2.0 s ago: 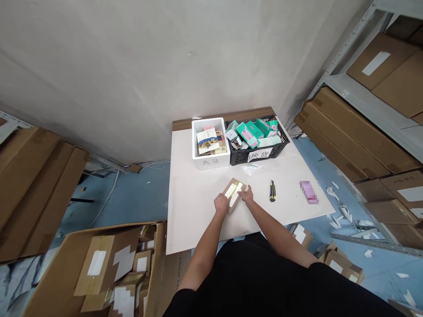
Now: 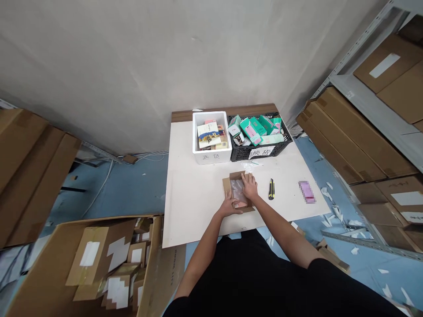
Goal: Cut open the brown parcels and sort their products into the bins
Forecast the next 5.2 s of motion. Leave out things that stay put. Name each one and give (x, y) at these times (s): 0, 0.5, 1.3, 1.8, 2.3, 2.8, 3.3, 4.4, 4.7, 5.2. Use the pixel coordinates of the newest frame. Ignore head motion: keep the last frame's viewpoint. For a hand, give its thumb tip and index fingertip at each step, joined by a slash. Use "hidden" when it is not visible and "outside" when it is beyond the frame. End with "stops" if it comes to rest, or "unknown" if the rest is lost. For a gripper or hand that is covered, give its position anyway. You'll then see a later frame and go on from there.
small brown cardboard box: (239, 192) (237, 188) (217, 190) (217, 191) (218, 190) (212, 190) (198, 194) (194, 193) stops
translucent plastic wrap: (237, 189) (237, 189) (214, 188) (215, 189) (216, 189) (219, 181) (232, 186) (226, 183) (225, 183) (231, 184)
flat pink product packet: hidden hidden hidden hidden hidden (219, 192) (232, 198) (231, 193) (232, 194) (242, 194)
left hand: (241, 215)/(239, 204) (235, 208)/(236, 207) (210, 212)/(214, 211) (211, 211)/(215, 210) (213, 212)/(216, 211) (201, 210)/(205, 210) (187, 213)/(191, 199) (226, 191)/(223, 184) (225, 192)/(224, 186) (239, 198)/(236, 194)
right hand: (243, 187)/(242, 174) (243, 184)/(243, 174) (213, 204)/(211, 187) (215, 206)/(214, 192) (216, 196)/(213, 191) (225, 178)/(217, 172) (238, 195)/(240, 184) (240, 209)/(233, 196) (244, 208)/(239, 194) (252, 208)/(247, 194)

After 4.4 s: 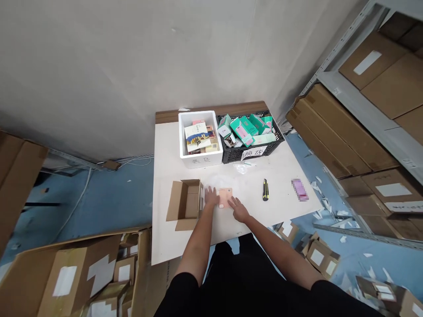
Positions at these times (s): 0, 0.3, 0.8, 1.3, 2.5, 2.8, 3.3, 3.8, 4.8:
translucent plastic wrap: (219, 187) (218, 187) (224, 187) (224, 187) (224, 187) (224, 187) (224, 187) (224, 187) (232, 192)
flat pink product packet: (225, 197) (225, 198) (235, 197) (241, 191) (245, 157) (250, 153) (233, 156) (210, 139) (206, 142)
left hand: (219, 196)/(216, 188) (218, 197)/(217, 190) (233, 202)/(230, 197) (243, 196)/(242, 194) (272, 168)/(259, 156) (270, 168)/(257, 156) (249, 169)/(239, 157) (206, 149)/(195, 139) (231, 211)/(229, 202)
right hand: (235, 213)/(227, 201) (239, 212)/(233, 197) (248, 211)/(241, 197) (248, 197)/(244, 188) (278, 165)/(270, 153) (285, 166)/(275, 157) (255, 164)/(249, 154) (223, 141)/(228, 132) (244, 204)/(242, 196)

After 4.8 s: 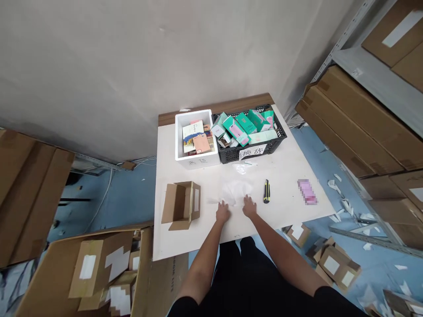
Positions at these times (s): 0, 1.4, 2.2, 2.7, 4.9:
small brown cardboard box: (182, 203) (194, 202) (207, 198) (296, 195) hidden
translucent plastic wrap: (233, 193) hidden (202, 200) (299, 197) hidden
left hand: (229, 213)/(229, 204) (192, 229)/(192, 223) (197, 221)/(201, 220) (284, 219)/(287, 217) unknown

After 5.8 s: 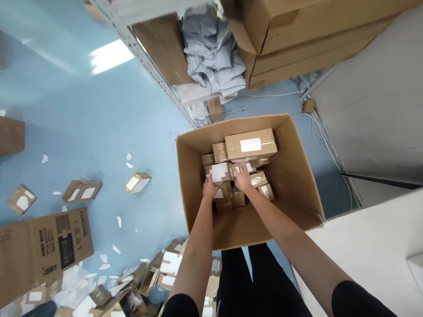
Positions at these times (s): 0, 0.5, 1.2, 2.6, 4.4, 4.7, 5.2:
taped brown parcel with white labels: (219, 173) (220, 173) (233, 169) outside outside outside outside
right hand: (238, 181)/(232, 167) (230, 183)/(229, 168) (247, 187)/(248, 172) outside outside outside outside

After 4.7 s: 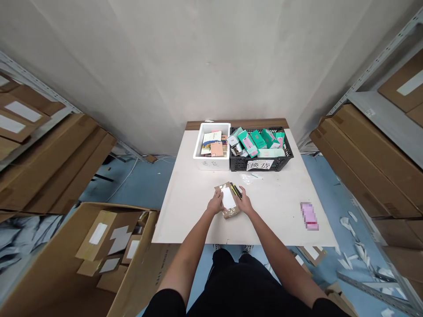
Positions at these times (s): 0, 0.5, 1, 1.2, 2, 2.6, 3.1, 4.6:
yellow and black utility knife: (236, 191) (227, 196) (230, 202) (236, 215) (254, 210) (253, 211) (249, 208) (251, 211)
left hand: (225, 211)/(224, 192) (227, 210)/(225, 193) (226, 210)/(226, 193) (227, 210)/(226, 192) (228, 207)/(226, 196) (236, 212)/(235, 199) stops
right hand: (238, 197)/(239, 189) (229, 200)/(227, 192) (232, 208)/(229, 201) (238, 222)/(234, 213) (252, 214)/(256, 207) (252, 217)/(255, 208) (248, 212)/(250, 205) (249, 214)/(250, 210)

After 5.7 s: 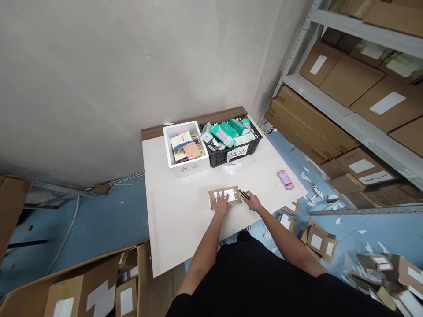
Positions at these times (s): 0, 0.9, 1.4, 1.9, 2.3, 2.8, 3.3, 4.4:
taped brown parcel with white labels: (225, 196) (217, 195) (217, 195) (215, 197) (217, 198) (218, 199) (219, 198) (233, 199)
yellow and black utility knife: (245, 195) (231, 180) (234, 196) (235, 187) (237, 193) (235, 195) hidden (249, 186)
left hand: (230, 204)/(229, 193) (214, 208)/(210, 197) (216, 208)/(219, 195) (221, 204)/(219, 193) (225, 205)/(222, 195) stops
right hand: (245, 198)/(245, 194) (224, 187)/(235, 178) (228, 200)/(237, 192) (235, 187)/(235, 185) (235, 193)/(237, 197) (235, 197)/(237, 197) unknown

